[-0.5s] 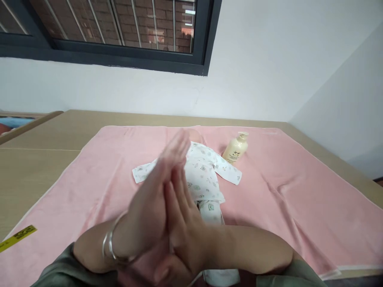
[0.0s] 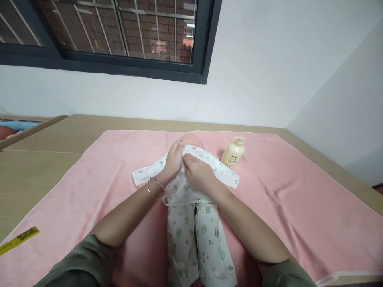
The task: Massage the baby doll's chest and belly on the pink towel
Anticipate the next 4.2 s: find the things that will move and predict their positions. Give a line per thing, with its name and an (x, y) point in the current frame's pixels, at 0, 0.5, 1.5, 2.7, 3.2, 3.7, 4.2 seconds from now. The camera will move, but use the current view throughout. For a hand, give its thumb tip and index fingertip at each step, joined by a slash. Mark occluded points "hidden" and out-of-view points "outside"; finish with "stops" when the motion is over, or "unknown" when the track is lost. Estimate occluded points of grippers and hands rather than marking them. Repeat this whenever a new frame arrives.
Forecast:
left hand: (179, 142)/(184, 140) (179, 151)/(182, 148) (185, 155)/(184, 150) (185, 155)/(185, 153) (187, 158)/(186, 153) (187, 157)/(185, 150) (187, 156)/(184, 155)
right hand: (188, 165)/(182, 155) (190, 158)/(195, 148) (194, 157)/(199, 151) (190, 163)/(192, 153) (193, 157)/(196, 149) stops

